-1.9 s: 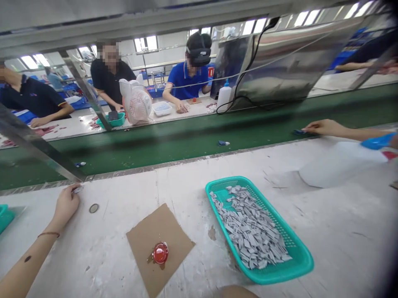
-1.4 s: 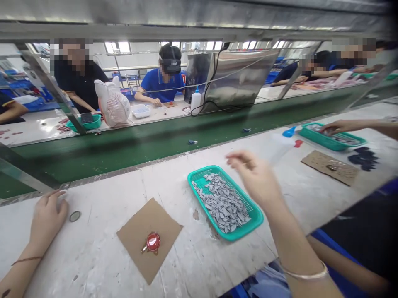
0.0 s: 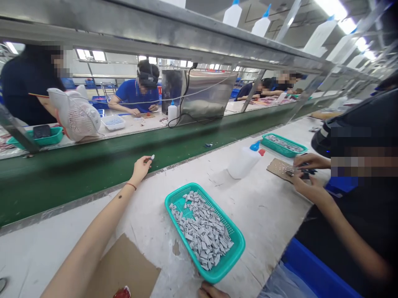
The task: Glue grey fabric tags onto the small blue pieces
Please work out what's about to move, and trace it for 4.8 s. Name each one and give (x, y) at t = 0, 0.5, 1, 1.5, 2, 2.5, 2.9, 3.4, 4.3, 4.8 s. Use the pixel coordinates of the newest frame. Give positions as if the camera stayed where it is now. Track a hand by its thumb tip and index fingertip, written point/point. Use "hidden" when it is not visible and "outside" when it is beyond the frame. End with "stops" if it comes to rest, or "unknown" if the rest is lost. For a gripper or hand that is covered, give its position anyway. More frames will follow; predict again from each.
small blue piece with grey tip: (150, 159) (75, 250) outside outside outside outside outside outside (70, 200) (45, 193)
left hand: (153, 158)/(154, 157) (87, 243)/(93, 234) outside/(70, 292) outside/(69, 295) outside outside outside outside (68, 208)/(68, 202) (115, 173)/(115, 169)

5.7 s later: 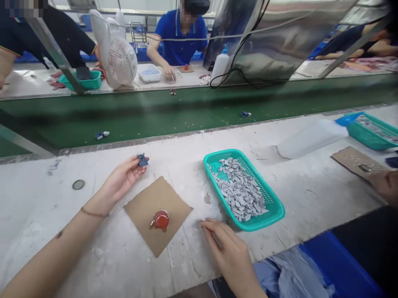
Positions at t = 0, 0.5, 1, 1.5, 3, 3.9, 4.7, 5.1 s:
small blue piece with grey tip: (142, 160) (134, 206) (137, 211) (138, 220) (152, 213) (114, 166) (104, 134) (104, 134)
small blue piece with grey tip: (246, 114) (246, 114) (246, 114) (246, 114) (246, 114) (246, 114) (179, 123) (163, 125)
small grey tag: hidden (163, 220) (153, 219) (128, 226) hidden hidden hidden hidden
small grey tag: hidden hidden hidden hidden hidden hidden (238, 186) (218, 203)
left hand: (140, 159)/(145, 155) (133, 208)/(140, 201) (131, 214)/(137, 206) (128, 228)/(131, 220) (128, 232)/(138, 211) (124, 168)/(118, 160) (176, 126)/(178, 120) (162, 126)/(168, 127)
right hand: (207, 230)/(199, 227) (164, 222)/(159, 219) (152, 219)/(152, 216) (124, 228)/(130, 222) (123, 222)/(130, 212) (222, 170)/(218, 173) (240, 189)/(235, 184) (221, 206)/(215, 200)

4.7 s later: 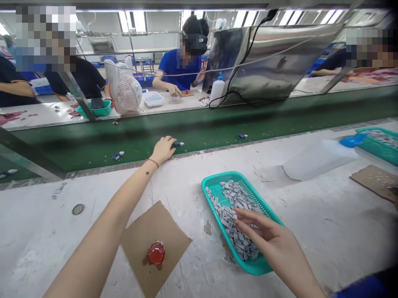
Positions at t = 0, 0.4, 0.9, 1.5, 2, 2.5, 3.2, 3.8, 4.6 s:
small blue piece with grey tip: (178, 144) (158, 151) (73, 249) (57, 267) (48, 289) outside outside (73, 270) (118, 156)
small grey tag: (235, 216) (212, 237) (149, 255) (144, 255) (137, 245) (125, 251) (120, 247) (117, 244) hidden
left hand: (173, 148)/(175, 142) (159, 150)/(165, 150) (123, 221)/(126, 215) (123, 236)/(126, 230) (125, 252)/(130, 243) (122, 256)/(127, 246) (121, 262)/(131, 255) (119, 242)/(126, 228) (120, 157)/(122, 152)
right hand: (236, 220)/(233, 212) (215, 241)/(209, 233) (151, 256)/(144, 254) (145, 255)/(144, 254) (136, 250)/(139, 242) (123, 255)/(122, 253) (114, 250)/(127, 250) (188, 215)/(186, 215) (231, 199)/(229, 207)

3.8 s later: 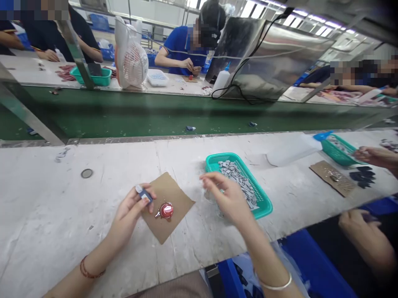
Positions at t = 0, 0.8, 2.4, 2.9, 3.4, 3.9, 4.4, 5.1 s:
small blue piece with grey tip: (144, 195) (129, 127) (60, 134) stops
small blue piece with grey tip: (190, 128) (190, 128) (134, 181) (144, 188) (145, 187) (147, 188) (154, 196) (157, 198)
small grey tag: hidden hidden (218, 170) (175, 206) (168, 206) (163, 208) (158, 196) (154, 202)
left hand: (149, 194)/(150, 187) (131, 129)/(131, 125) (142, 180)/(144, 176) (148, 189)/(149, 184) (148, 189)/(150, 185) (149, 190)/(150, 185) (151, 198)/(151, 193) (153, 201)/(153, 196)
right hand: (205, 178)/(201, 180) (231, 174)/(228, 180) (218, 171)/(221, 170) (175, 205)/(174, 203) (171, 206)/(165, 205) (166, 208)/(160, 208) (159, 197)/(158, 194) (153, 202)/(153, 199)

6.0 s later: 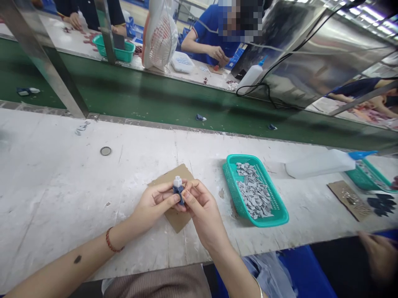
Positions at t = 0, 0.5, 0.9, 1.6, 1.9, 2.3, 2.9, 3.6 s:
small blue piece with grey tip: (179, 189) (150, 170) (132, 126) (119, 108) stops
small blue piece with grey tip: (201, 118) (201, 118) (201, 118) (194, 114) (190, 111) (176, 167) (153, 185) (154, 187)
small grey tag: hidden hidden hidden (256, 188) (214, 207) (199, 199) (191, 201) (181, 203)
left hand: (184, 196)/(189, 185) (168, 173)/(169, 166) (154, 128)/(148, 121) (181, 118)/(183, 113) (177, 114)/(180, 115) (170, 167)/(169, 164) (168, 182)/(171, 180) (169, 185)/(171, 181)
right hand: (182, 190)/(186, 194) (242, 183)/(234, 182) (247, 175)/(244, 176) (259, 188)/(253, 187) (220, 210)/(219, 213) (204, 201)/(195, 195) (195, 202)/(188, 199) (186, 203)/(179, 201)

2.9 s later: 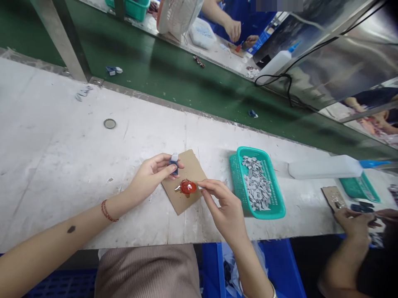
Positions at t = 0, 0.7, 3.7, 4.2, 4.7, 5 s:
small blue piece with grey tip: (174, 165) (172, 167) hidden (204, 53) stops
small blue piece with grey tip: (253, 114) (253, 114) (253, 114) (211, 91) (188, 128) (179, 158)
small grey tag: (200, 187) (190, 187) hidden hidden hidden hidden
left hand: (180, 164)/(182, 163) (180, 168)/(181, 164) (182, 81)/(178, 71) (213, 92)/(212, 87) (189, 127)/(189, 127) (187, 157)/(181, 151)
right hand: (205, 188)/(196, 184) (196, 188)/(187, 185) unknown

